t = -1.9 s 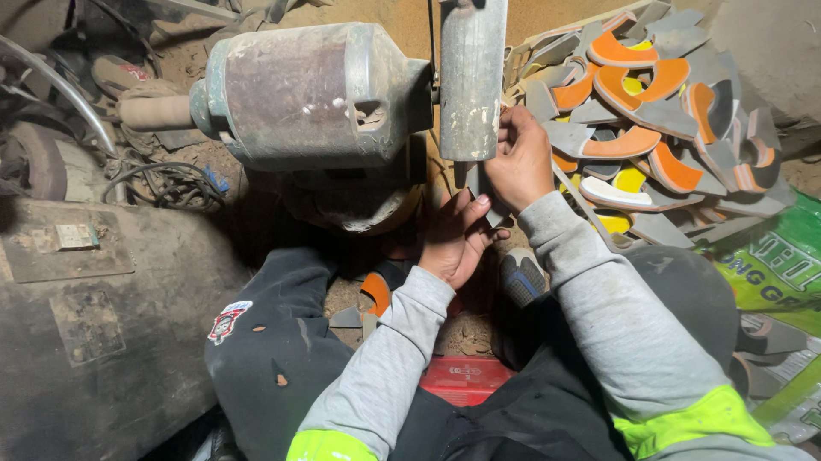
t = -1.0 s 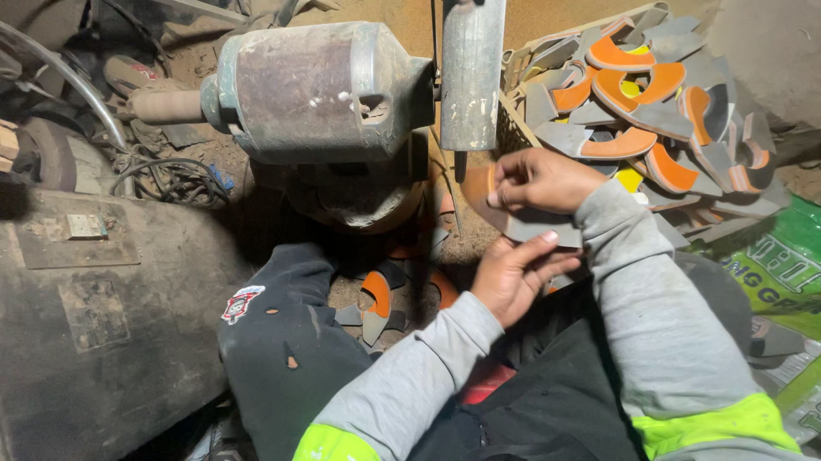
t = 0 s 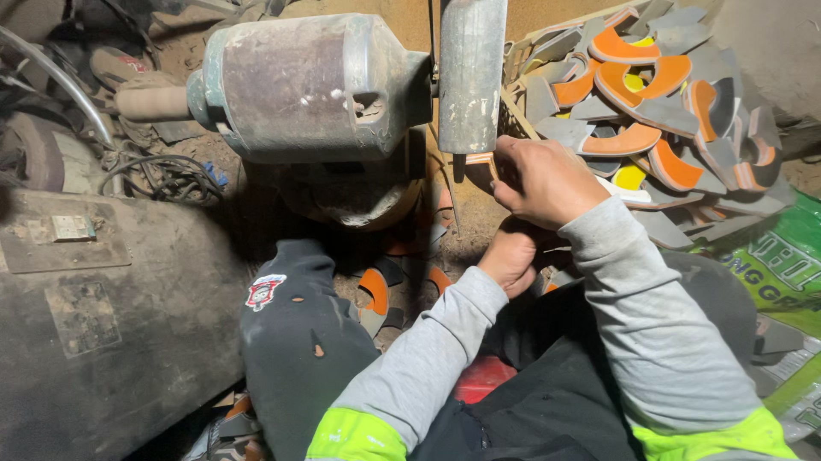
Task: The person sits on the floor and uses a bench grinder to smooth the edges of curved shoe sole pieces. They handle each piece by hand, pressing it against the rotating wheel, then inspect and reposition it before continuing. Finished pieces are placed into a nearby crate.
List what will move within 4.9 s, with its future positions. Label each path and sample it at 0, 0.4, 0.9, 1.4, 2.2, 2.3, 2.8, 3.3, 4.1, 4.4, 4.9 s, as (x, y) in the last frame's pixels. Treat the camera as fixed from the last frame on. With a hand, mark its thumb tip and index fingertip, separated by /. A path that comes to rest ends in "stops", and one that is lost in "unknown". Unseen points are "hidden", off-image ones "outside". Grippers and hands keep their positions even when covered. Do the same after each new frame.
curved orange and grey sole piece: (484, 175) (498, 171) (481, 166) (484, 178) (480, 177) (487, 188) (498, 190) (481, 178) (500, 205) (512, 188) (507, 183)
left hand: (553, 225)/(561, 210) (561, 203)/(574, 196) (538, 225)/(545, 203) (492, 214)/(501, 189) (494, 205)/(498, 189) (512, 220)/(518, 204) (538, 234)/(540, 234) (504, 203)/(504, 208) (575, 240)/(583, 243) (510, 243)/(513, 229) (498, 232)/(492, 221)
right hand: (495, 183)/(495, 155) (500, 181)/(508, 155) (490, 163)/(506, 140) (484, 135)/(504, 129) (475, 124)/(502, 113) (480, 142)/(499, 130) (505, 167)/(506, 170) (480, 136)/(496, 130) (496, 185)/(499, 177) (531, 187)/(514, 179) (527, 186)/(521, 177)

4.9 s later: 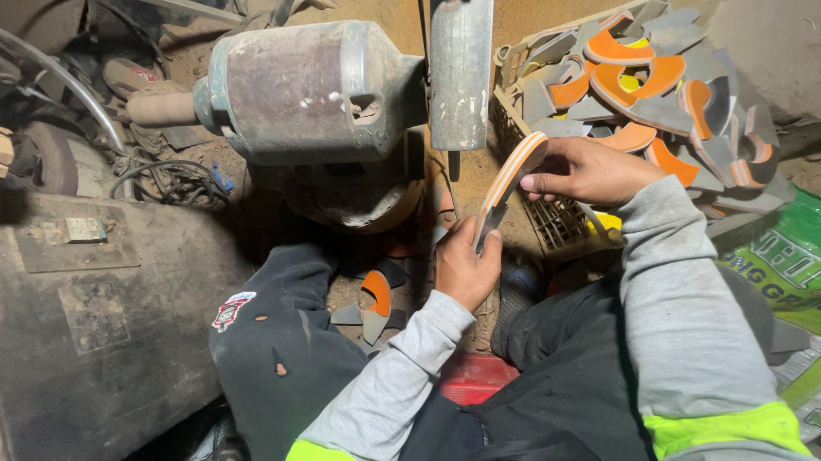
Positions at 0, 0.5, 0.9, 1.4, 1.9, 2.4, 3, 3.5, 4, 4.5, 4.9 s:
curved orange and grey sole piece: (504, 183) (493, 174) (490, 170) (475, 171) (472, 171) (467, 177) (455, 196) (449, 218) (474, 181) (470, 175) (459, 185)
left hand: (496, 232)/(490, 221) (513, 232)/(479, 197) (491, 229)/(482, 220) (466, 207)/(459, 201) (464, 206)/(456, 207) (450, 214)/(443, 208) (428, 224)/(428, 232) (425, 250)/(420, 250) (464, 222)/(456, 214) (460, 214)/(452, 210) (441, 222)/(441, 217)
right hand: (523, 186)/(518, 177) (517, 164)/(517, 157) (501, 168)/(514, 136) (485, 164)/(501, 118) (482, 161)/(498, 115) (474, 167)/(493, 126) (467, 186)/(487, 153) (464, 211)/(481, 186) (487, 174)/(505, 131) (482, 163)/(500, 115) (474, 169)/(494, 133)

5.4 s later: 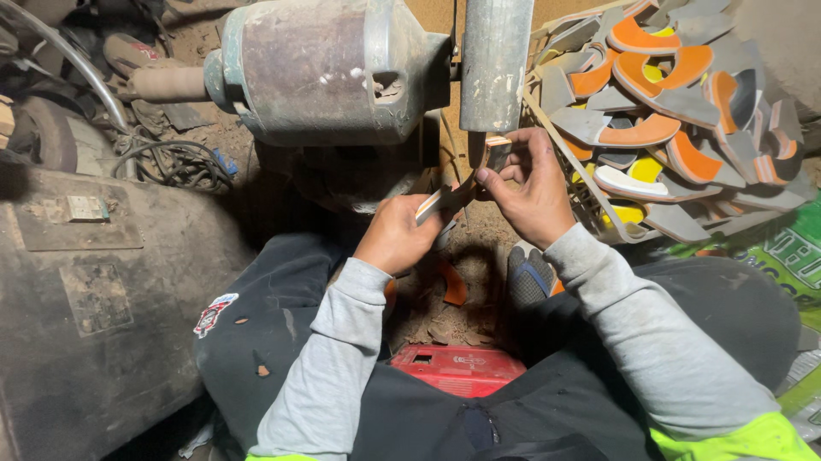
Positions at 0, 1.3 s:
curved orange and grey sole piece: (467, 184) (488, 168)
left hand: (439, 214)/(443, 216) (477, 212)/(470, 202)
right hand: (481, 173)/(505, 140) (505, 164)/(521, 116)

